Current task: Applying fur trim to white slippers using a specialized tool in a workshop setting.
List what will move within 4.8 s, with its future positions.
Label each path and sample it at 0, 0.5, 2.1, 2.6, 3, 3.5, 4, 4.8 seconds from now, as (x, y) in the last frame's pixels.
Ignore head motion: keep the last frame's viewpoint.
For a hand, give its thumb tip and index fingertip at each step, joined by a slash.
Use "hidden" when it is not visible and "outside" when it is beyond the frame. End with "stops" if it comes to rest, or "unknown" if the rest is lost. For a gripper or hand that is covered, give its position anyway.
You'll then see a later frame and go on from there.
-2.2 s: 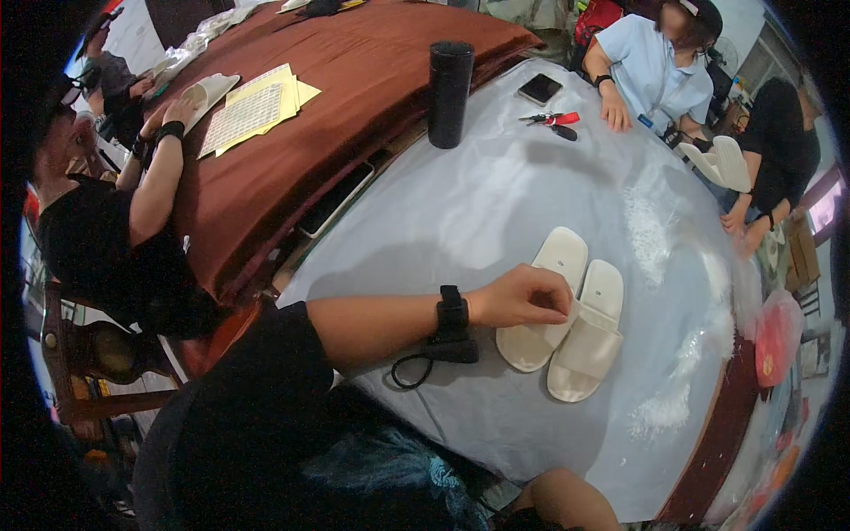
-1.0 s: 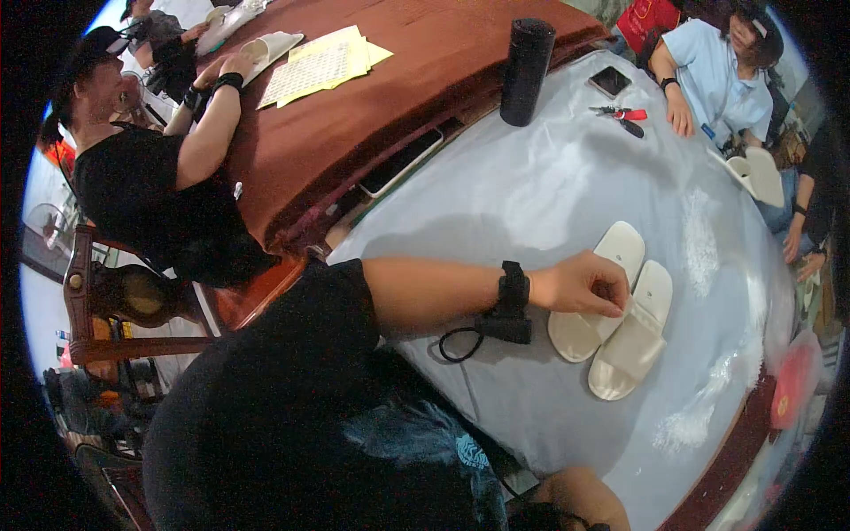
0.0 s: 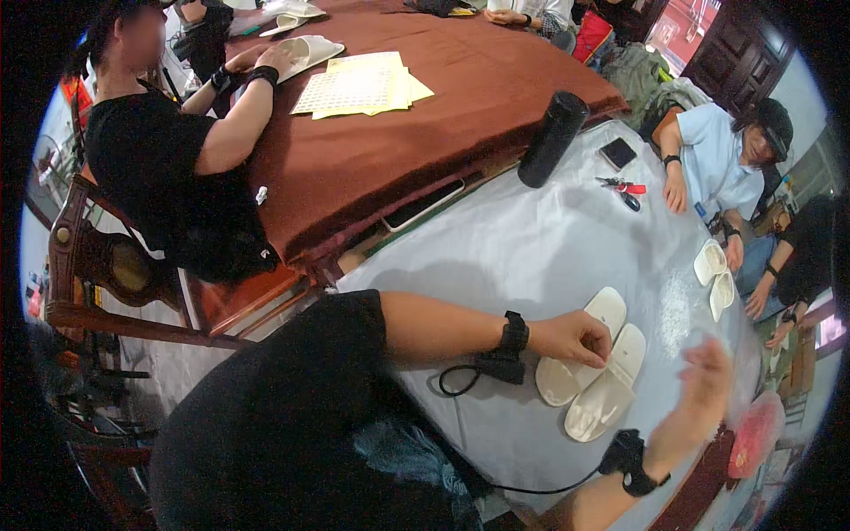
white slipper: (582, 345) (582, 345) (582, 345) (582, 345) (582, 345) (590, 366) (704, 488) (699, 503)
white slipper: (607, 388) (607, 388) (607, 388) (607, 388) (607, 388) (603, 401) (685, 522) (670, 526)
thin plastic loop fastener: (608, 365) (602, 364) (589, 348) (593, 356) (599, 353) hidden hidden hidden
left hand: (602, 369)/(602, 362) (599, 365)/(600, 359) (580, 341)/(585, 340) (588, 354)/(588, 353) (595, 352)/(593, 352) (588, 290)/(583, 303) (592, 304)/(582, 317) (599, 323)/(590, 333)
right hand: (692, 374)/(700, 364) (603, 373)/(603, 376) (593, 360)/(598, 355) (592, 364)/(599, 359) (582, 363)/(609, 348) (606, 368)/(616, 376) (717, 504)/(736, 497) (639, 398)/(649, 385)

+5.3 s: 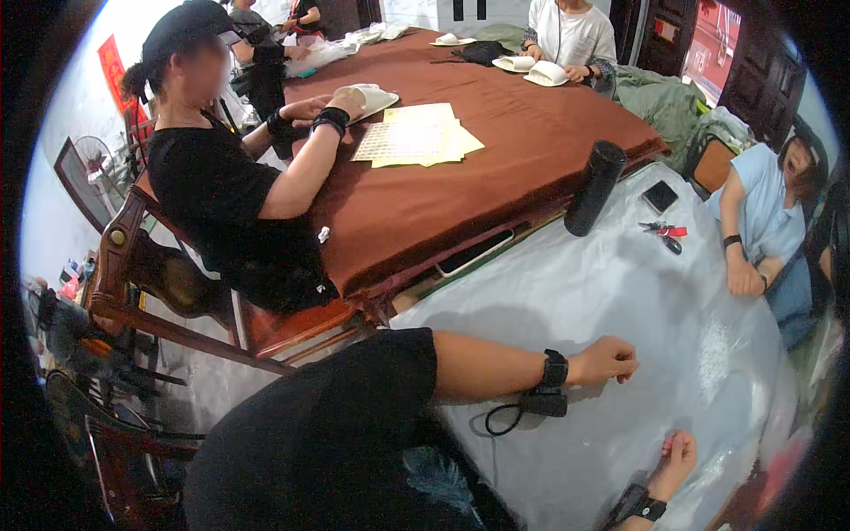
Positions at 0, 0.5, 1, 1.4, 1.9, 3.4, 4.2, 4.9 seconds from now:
left hand: (637, 365)/(627, 375) (628, 364)/(619, 375) (623, 358)/(615, 370) (621, 355)/(612, 365) (625, 363)/(610, 371) (609, 301)/(631, 286) (609, 298)/(629, 283) (595, 299)/(610, 286)
right hand: (682, 432)/(677, 438) (669, 435)/(665, 434) (666, 430)/(663, 426) (662, 430)/(661, 427) (663, 425)/(660, 424) (670, 427)/(665, 427) (669, 425)/(667, 422) (659, 429)/(660, 425)

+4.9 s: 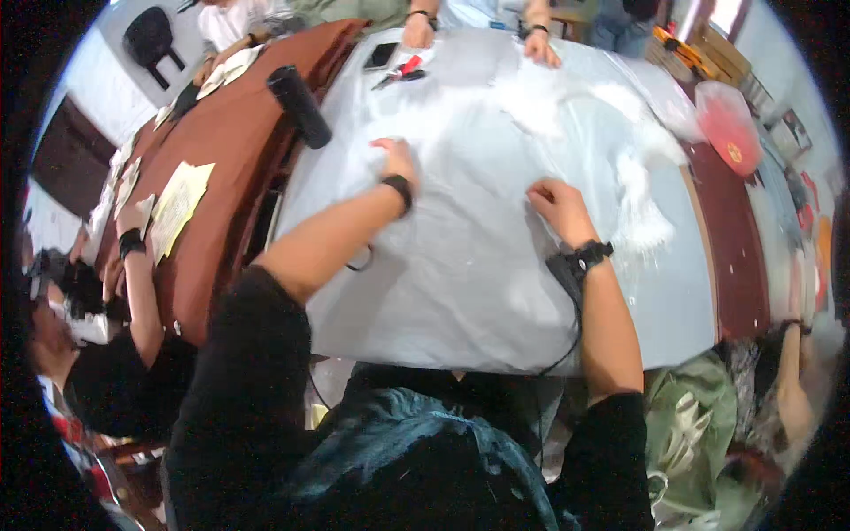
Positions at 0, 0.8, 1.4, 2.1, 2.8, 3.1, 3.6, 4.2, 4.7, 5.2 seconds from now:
left hand: (387, 169)/(392, 150) (380, 169)/(395, 143) (378, 167)/(392, 141) (397, 162)/(406, 144) (377, 163)/(381, 152) (264, 163)/(266, 155) (207, 204)/(214, 198) (217, 214)/(222, 209) stops
right hand: (532, 195)/(532, 192) (537, 196)/(536, 194) (534, 195)/(534, 193) (547, 192)/(546, 195) stops

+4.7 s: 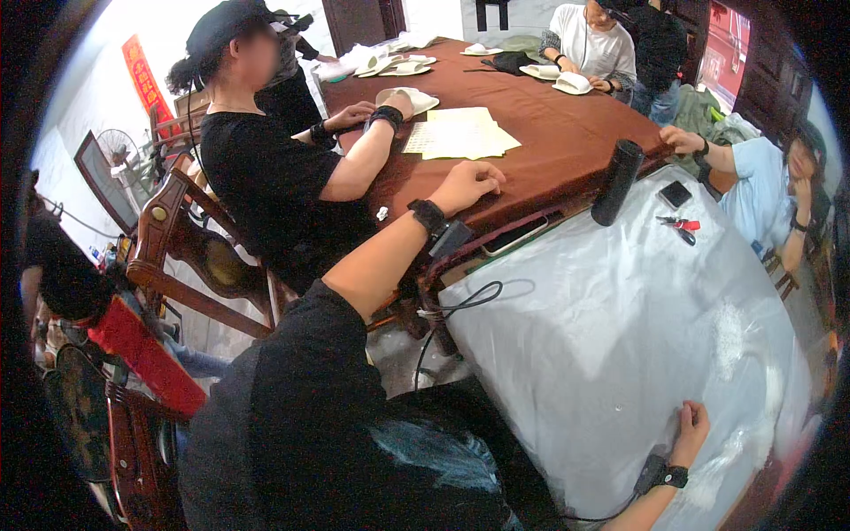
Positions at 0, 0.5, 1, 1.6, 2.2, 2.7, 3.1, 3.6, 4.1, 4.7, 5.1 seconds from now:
white slipper: (405, 102) (405, 102) (405, 102) (405, 102) (476, 176) (482, 178) (621, 309) (588, 417) (579, 371) (625, 335) (640, 339)
white slipper: hidden hidden hidden hidden (493, 144) (478, 146) (568, 227) (646, 362) (633, 350) (670, 362) (663, 379)
left hand: (496, 183)/(499, 183) (498, 183)/(501, 183) (496, 185)/(499, 184) (498, 187)/(501, 185) (490, 203)/(495, 184) (499, 174)/(498, 156) (621, 323)/(626, 319) (579, 431)/(579, 431) (597, 371)/(628, 333) (638, 345)/(645, 339) (651, 366)/(650, 353)
right hand: (688, 406)/(685, 406) (688, 405)/(685, 405) (686, 408)/(684, 408) (686, 407)/(684, 406) (686, 406)/(683, 404) (684, 406)/(682, 404) (689, 408)/(687, 407) (685, 407)/(687, 399) (630, 407)/(641, 380) (672, 397)/(689, 380) (665, 398)/(685, 380)

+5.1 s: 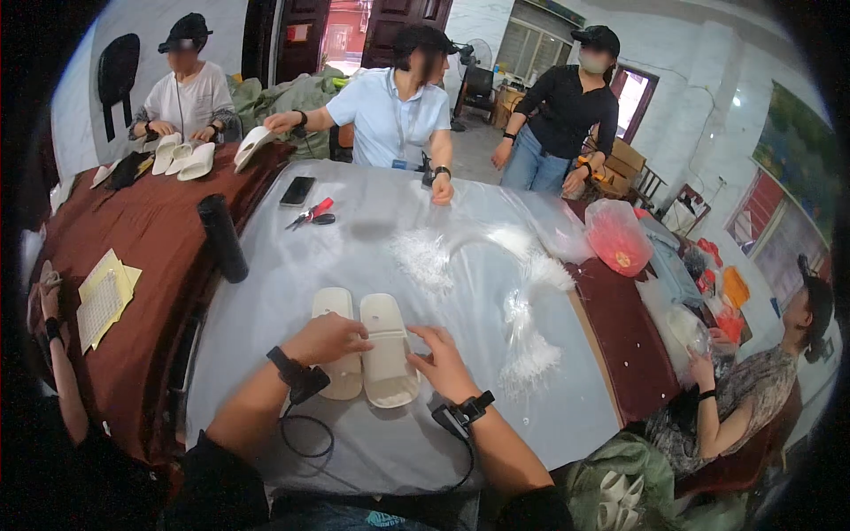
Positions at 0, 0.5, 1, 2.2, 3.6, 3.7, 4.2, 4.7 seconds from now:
right hand: (409, 356)/(410, 329) (402, 367)/(401, 336) (399, 367)/(400, 335) (398, 366)/(395, 331) (507, 352)/(506, 352) (507, 351)/(507, 353) (496, 345)/(494, 344) (504, 333)/(503, 331)

